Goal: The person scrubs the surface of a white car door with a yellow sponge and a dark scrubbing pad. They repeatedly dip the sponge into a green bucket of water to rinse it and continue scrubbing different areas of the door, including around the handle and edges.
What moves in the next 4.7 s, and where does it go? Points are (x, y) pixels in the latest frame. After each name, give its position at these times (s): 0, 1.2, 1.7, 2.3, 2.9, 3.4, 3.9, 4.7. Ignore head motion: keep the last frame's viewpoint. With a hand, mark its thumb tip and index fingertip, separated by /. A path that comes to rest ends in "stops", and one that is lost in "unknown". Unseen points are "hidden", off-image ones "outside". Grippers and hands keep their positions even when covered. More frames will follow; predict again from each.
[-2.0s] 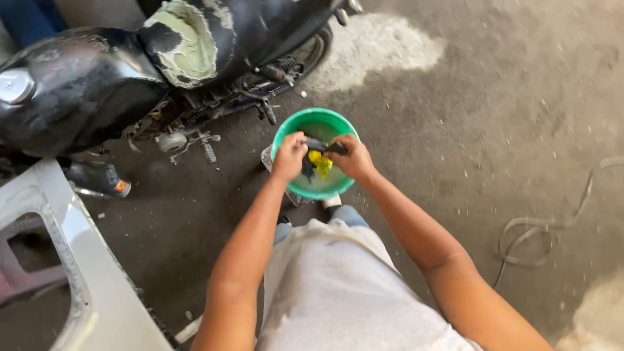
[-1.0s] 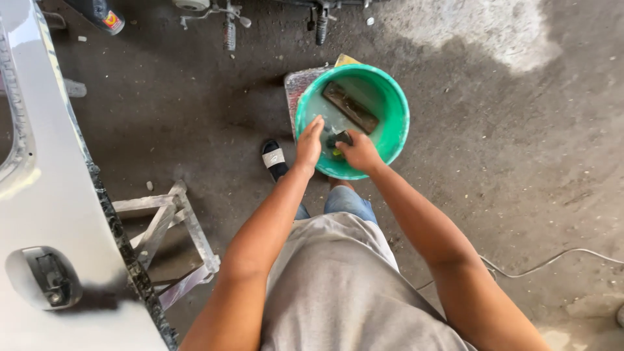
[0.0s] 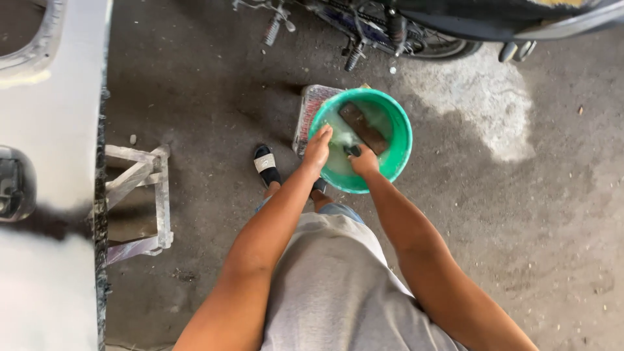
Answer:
yellow and gray sponge cloth: (329, 137) (347, 141) (338, 126) (173, 104) (47, 161) (49, 102) (68, 41) (64, 69)
dark scrubbing pad: (353, 150) (356, 133) (284, 114) (190, 89) (40, 134) (47, 60) outside outside
left hand: (329, 130)/(331, 126) (348, 119)/(344, 115) (350, 116)/(335, 110) (165, 96)/(150, 86) (67, 158)/(42, 152) (75, 91)/(39, 81) (75, 36)/(54, 20) (83, 73)/(55, 64)
right hand: (349, 155)/(357, 146) (360, 119)/(354, 116) (351, 119)/(342, 115) (187, 90)/(183, 79) (56, 141)/(40, 133) (67, 71)/(46, 62) outside outside

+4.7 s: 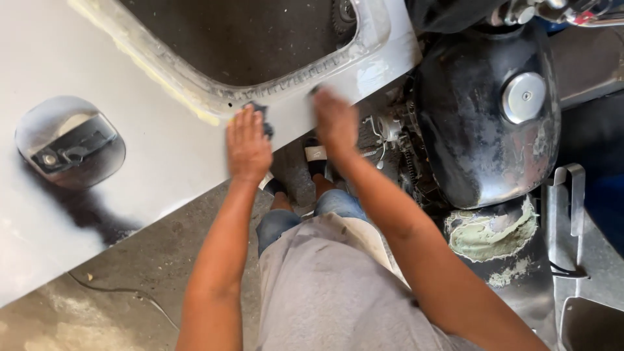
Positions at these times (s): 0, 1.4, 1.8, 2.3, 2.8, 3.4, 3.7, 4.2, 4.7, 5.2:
yellow and gray sponge cloth: (255, 121) (220, 127) (211, 131) (199, 135) (199, 136) (168, 169) (157, 179) (142, 187) (121, 199) (122, 199)
dark scrubbing pad: (318, 94) (313, 90) (335, 70) (351, 60) (365, 68) (331, 95) (180, 189) (186, 178) (186, 185) (208, 157)
left hand: (263, 137)/(254, 111) (235, 145)/(221, 120) (226, 145)/(211, 121) (215, 150)/(199, 128) (215, 151)/(198, 130) (185, 184)/(168, 164) (174, 194)/(158, 174) (161, 199)/(140, 180) (140, 208)/(117, 192) (142, 207)/(118, 190)
right hand: (325, 108)/(317, 96) (309, 104)/(305, 86) (330, 76)/(332, 62) (347, 71)/(346, 56) (353, 78)/(354, 72) (322, 107)/(320, 92) (201, 202)/(177, 194) (198, 190)/(182, 182) (196, 195)/(184, 190) (214, 171)/(201, 158)

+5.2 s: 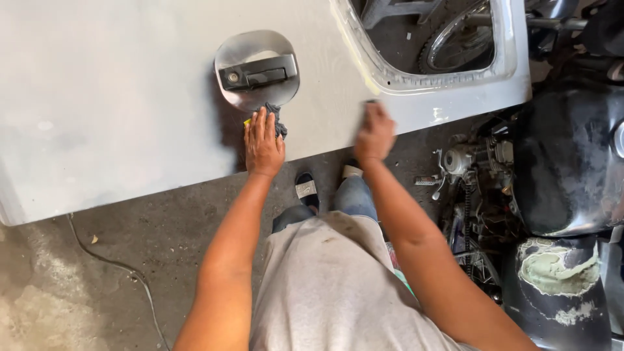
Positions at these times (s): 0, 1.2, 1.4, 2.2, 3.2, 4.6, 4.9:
yellow and gray sponge cloth: (267, 122) (268, 113) (267, 109) (272, 108) (274, 105) (276, 103) (267, 116)
dark scrubbing pad: (371, 106) (304, 114) (289, 15) (290, 79) (288, 21) (294, 9) (291, 73)
left hand: (280, 136)/(270, 111) (286, 125)/(276, 105) (287, 124)/(279, 104) (291, 124)/(286, 104) (291, 121)/(286, 103) (292, 119)/(288, 101) (279, 137)/(277, 116)
right hand: (367, 123)/(366, 105) (322, 127)/(300, 115) (302, 42)/(287, 24) (305, 95)/(289, 80) (300, 39)/(286, 22) (301, 24)/(291, 7) (300, 90)/(288, 74)

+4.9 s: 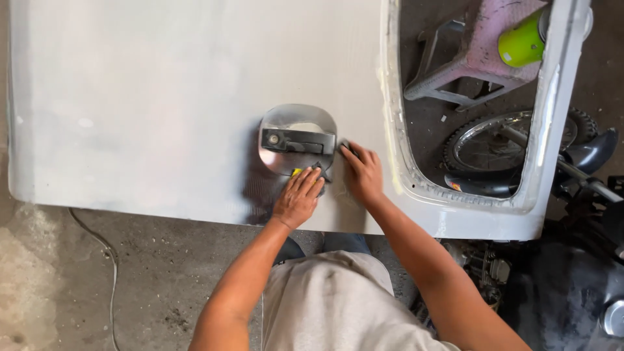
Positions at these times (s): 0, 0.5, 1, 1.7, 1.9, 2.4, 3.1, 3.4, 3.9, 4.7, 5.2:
yellow and gray sponge cloth: (310, 175) (246, 132) (205, 129) (231, 81) (235, 68) (233, 65) stops
dark scrubbing pad: (346, 147) (284, 84) (214, 91) (335, 58) (329, 48) (322, 24) (246, 24) (288, 10) (248, 25) outside outside
left hand: (315, 198)/(320, 178) (254, 145)/(247, 126) (213, 143)/(205, 123) (242, 99)/(236, 73) (249, 86)/(241, 59) (246, 80)/(232, 52) (245, 77)/(232, 48) stops
right hand: (349, 163)/(343, 148) (291, 102)/(282, 86) (230, 109)/(213, 93) (333, 71)/(330, 56) (322, 62)/(325, 45) (320, 46)/(320, 20) (263, 46)/(247, 25) (289, 40)/(282, 13) (254, 52)/(249, 27) (275, 14)/outside (267, 16)/outside

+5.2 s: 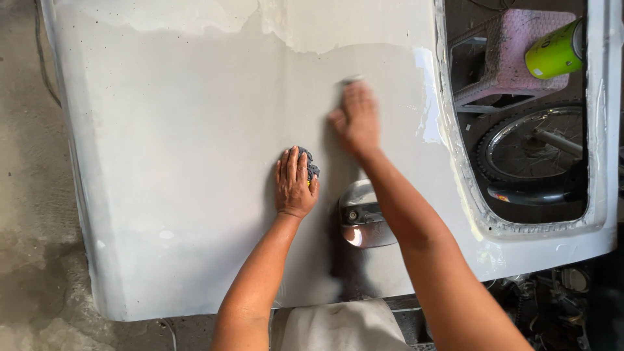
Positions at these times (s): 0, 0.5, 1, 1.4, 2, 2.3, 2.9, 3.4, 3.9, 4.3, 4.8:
yellow and gray sponge cloth: (302, 166) (301, 167) (302, 166) (303, 167) (305, 168) (303, 167) (303, 168) (306, 141) (437, 171) (410, 114) (316, 165)
dark scrubbing pad: (353, 85) (321, 83) (389, 72) (410, 76) (377, 67) (384, 98) (400, 92) (409, 133) (454, 198) (453, 199) (439, 209)
left hand: (314, 177)/(302, 153) (313, 178)/(301, 154) (315, 177)/(303, 153) (314, 177)/(302, 153) (315, 179)/(304, 155) (314, 178)/(302, 154) (315, 178)/(303, 154) (318, 149)/(304, 127) (437, 191)/(452, 170) (433, 133)/(440, 112) (324, 181)/(322, 160)
right hand: (330, 115)/(349, 86) (311, 113)/(322, 84) (358, 95)/(388, 73) (372, 91)/(404, 71) (354, 90)/(379, 66) (368, 126)/(388, 98) (378, 111)/(403, 90) (395, 154)/(411, 134) (437, 214)/(456, 199) (434, 216)/(454, 200) (431, 223)/(435, 208)

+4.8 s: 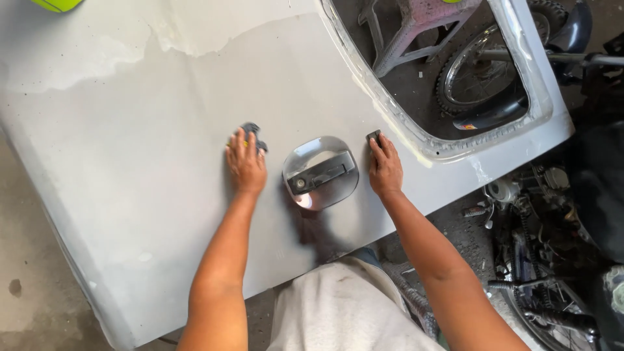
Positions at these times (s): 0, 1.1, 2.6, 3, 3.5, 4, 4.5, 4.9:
yellow and gray sponge cloth: (248, 140) (411, 291) outside outside outside outside outside outside
dark scrubbing pad: (374, 138) (412, 299) outside outside outside outside hidden hidden
left hand: (262, 152)/(251, 133) (416, 287)/(423, 276) outside outside outside outside outside outside
right hand: (374, 154)/(371, 139) (408, 296)/(417, 287) outside outside outside outside outside outside

